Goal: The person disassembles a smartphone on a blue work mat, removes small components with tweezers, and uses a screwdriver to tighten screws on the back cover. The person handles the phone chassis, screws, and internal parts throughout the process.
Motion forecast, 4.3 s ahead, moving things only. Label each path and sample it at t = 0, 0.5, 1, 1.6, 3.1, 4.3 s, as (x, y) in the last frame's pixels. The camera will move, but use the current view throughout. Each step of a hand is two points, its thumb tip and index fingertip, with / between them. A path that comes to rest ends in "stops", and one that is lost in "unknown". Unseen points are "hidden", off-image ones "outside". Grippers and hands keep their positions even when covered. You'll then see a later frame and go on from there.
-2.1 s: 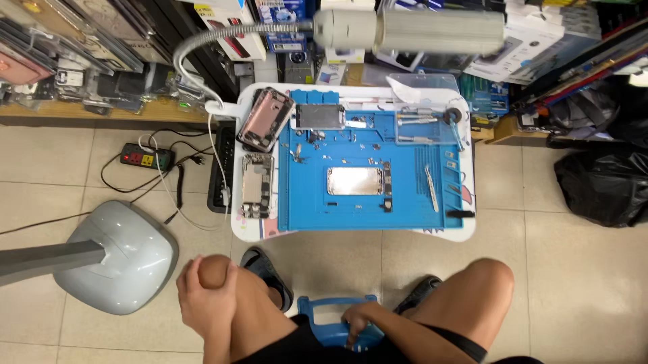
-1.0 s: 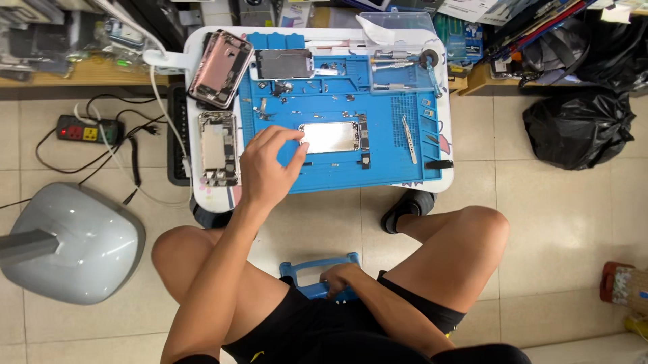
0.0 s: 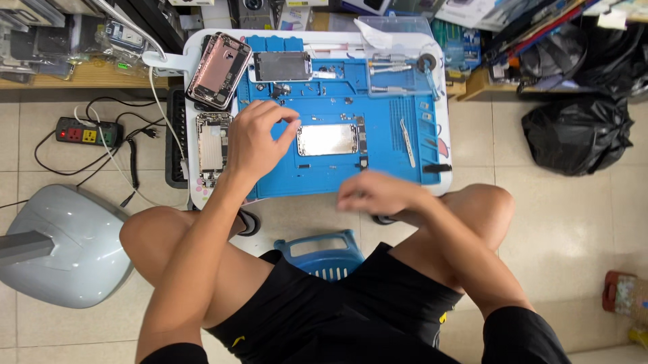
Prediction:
gold phone back housing: (327, 140) (327, 140) (327, 140) (299, 146) (290, 155) (285, 163)
curved metal tweezers: (407, 143) (407, 143) (407, 143) (354, 137) (294, 147) (277, 160)
left hand: (296, 120)/(299, 119) (284, 133)/(288, 132) (281, 137)/(281, 132) (286, 168)/(283, 147) (288, 168)/(283, 149) (284, 168)/(291, 158)
right hand: (339, 206)/(338, 209) (376, 116)/(376, 121) (385, 130)/(393, 135) (375, 140)/(380, 145) (322, 145)/(317, 141) (312, 153)/(310, 153)

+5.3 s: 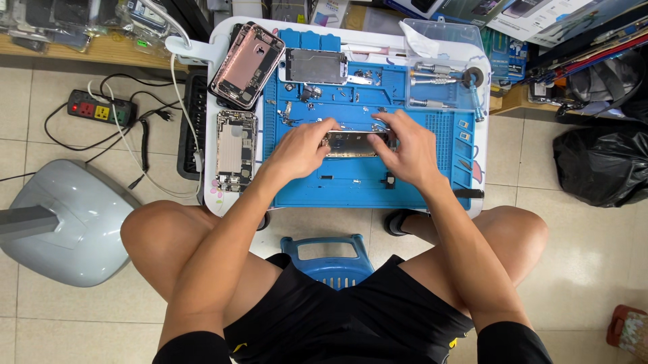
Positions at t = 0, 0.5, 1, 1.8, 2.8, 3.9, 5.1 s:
gold phone back housing: (354, 144) (344, 126) (338, 146) (339, 154) (338, 156) (335, 150) (301, 130)
curved metal tweezers: (384, 128) (374, 128) (357, 135) (350, 141) (352, 143) (374, 132) (355, 143)
left hand: (323, 149)/(336, 129) (335, 130)/(324, 102) (325, 140)/(323, 117) (333, 145)/(334, 122) (334, 145)/(335, 125) (327, 138)/(329, 121) (294, 128)/(265, 97)
right hand: (373, 134)/(372, 123) (364, 130)/(360, 131) (352, 133)/(349, 132) (343, 139)/(344, 140) (344, 141)/(345, 143) (358, 128)/(357, 130) (338, 147)/(336, 139)

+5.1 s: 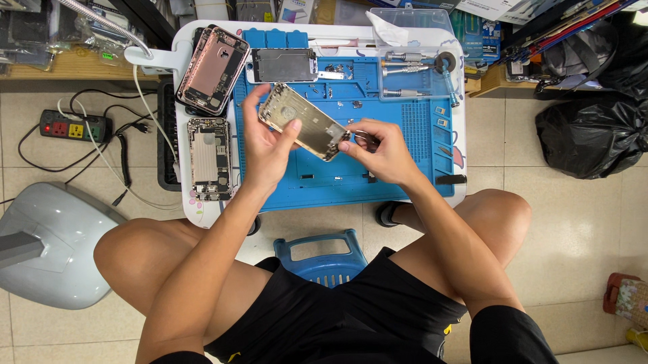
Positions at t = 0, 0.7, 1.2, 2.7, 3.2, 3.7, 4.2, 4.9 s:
gold phone back housing: (303, 122) (328, 144) (326, 142) (318, 142) (321, 145) (328, 142) (321, 142) (320, 142)
curved metal tweezers: (362, 136) (368, 131) (371, 119) (330, 93) (336, 113) (335, 152) (328, 153) (325, 152)
left hand: (295, 120)/(263, 85) (300, 148)/(308, 141) (296, 148)/(304, 141) (294, 149)/(301, 138) (301, 151)/(304, 141) (298, 149)/(308, 136) (296, 149)/(308, 131) (296, 149)/(308, 127)
right hand: (343, 141)/(341, 132) (356, 139)/(354, 138) (370, 124)/(365, 113) (330, 96)/(323, 90) (338, 114)/(330, 109) (335, 153)/(329, 153) (329, 151)/(325, 152) (328, 151)/(324, 152)

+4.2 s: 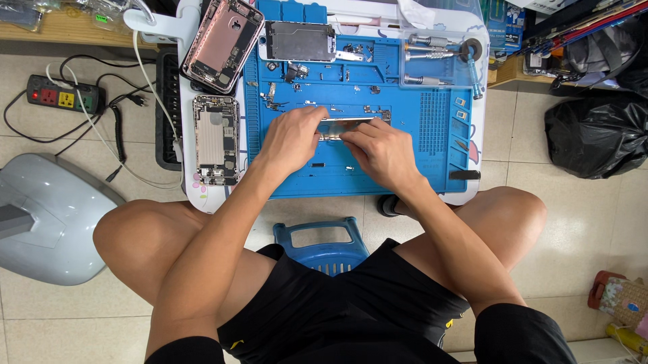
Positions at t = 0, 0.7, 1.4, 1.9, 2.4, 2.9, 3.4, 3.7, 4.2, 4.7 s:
curved metal tweezers: (348, 141) (344, 140) (341, 140) (341, 139) (341, 139) (343, 139) (347, 139) (348, 139) (348, 139) (355, 72)
left hand: (313, 134)/(326, 115) (313, 135)/(327, 112) (312, 135)/(326, 113) (312, 135)/(328, 113) (312, 135)/(328, 114) (312, 135)/(327, 113) (311, 135)/(327, 114) (311, 134)/(327, 116) (312, 135)/(326, 115) (307, 126)/(315, 129)
right hand: (349, 139)/(345, 140) (348, 139)/(343, 140) (348, 140)/(343, 141) (348, 139)/(343, 140) (349, 139)/(344, 141) (348, 139)/(344, 141) (347, 140)/(343, 139) (347, 139)/(342, 138) (352, 139)/(345, 138) (353, 71)/(348, 70)

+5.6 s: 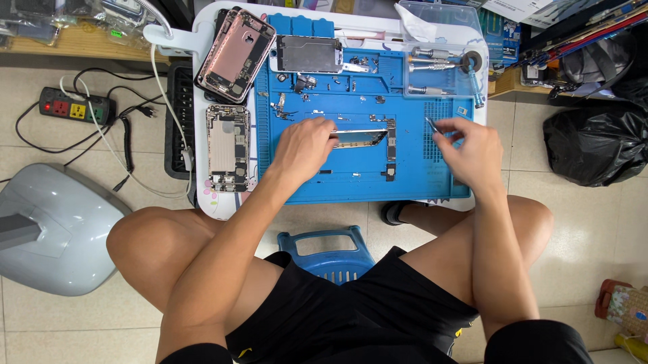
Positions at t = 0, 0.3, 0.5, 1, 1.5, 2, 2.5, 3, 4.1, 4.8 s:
gold phone back housing: (354, 139) (352, 141) (360, 135) (369, 146) (373, 147) (377, 142) (376, 143) (373, 144) (349, 143) (349, 147)
curved metal tweezers: (435, 129) (440, 146) (433, 150) hidden hidden hidden hidden hidden (438, 154) (438, 154)
left hand: (331, 141)/(332, 135) (334, 144)/(335, 140) (345, 144)/(348, 139) (382, 167)/(377, 152) (352, 130)/(351, 120) (298, 96)/(291, 85) (293, 82)/(291, 82) (271, 96)/(271, 93) (315, 86)/(300, 88) (313, 85)/(304, 82)
right hand: (437, 133)/(435, 122) (440, 151)/(439, 141) (436, 155)/(436, 145) (401, 137)/(390, 130) (393, 133)/(387, 132) (399, 127)/(393, 128) (399, 125)/(394, 126) (395, 127)/(390, 128) (344, 125)/(349, 124) (339, 126)/(345, 126)

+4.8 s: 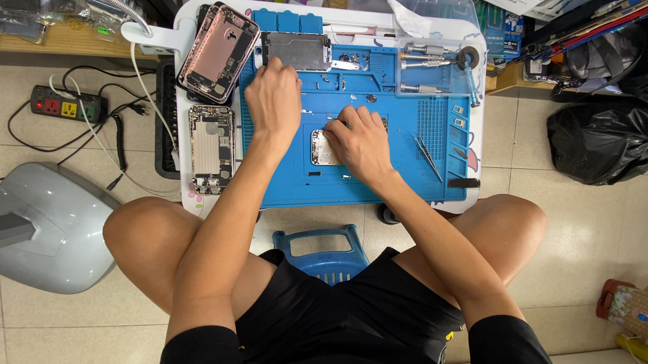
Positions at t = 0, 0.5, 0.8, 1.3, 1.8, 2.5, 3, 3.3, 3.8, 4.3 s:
curved metal tweezers: (427, 157) (426, 151) (426, 149) (412, 133) (316, 89) (307, 87) (308, 86) (310, 86) (355, 92) (397, 121)
tiny phone component: hidden hidden hidden (313, 64) (272, 58) (262, 57) (266, 55) (270, 51) (307, 77) (359, 119)
left hand: (299, 83)/(289, 81) (296, 79)/(289, 82) (292, 78)/(290, 81) (312, 69)/(312, 55) (268, 64)/(270, 50) (267, 65)/(265, 47) (271, 61)/(268, 44) (275, 57)/(271, 39) (310, 87)/(302, 64) (360, 124)/(359, 100)
right hand: (325, 127)/(331, 127) (399, 119)/(403, 119) (417, 153)/(429, 149) (407, 137)/(411, 133) (315, 89)/(312, 85) (303, 83)/(303, 86) (300, 82)/(302, 85) (300, 81)/(300, 85) (356, 91)/(352, 91) (399, 122)/(393, 120)

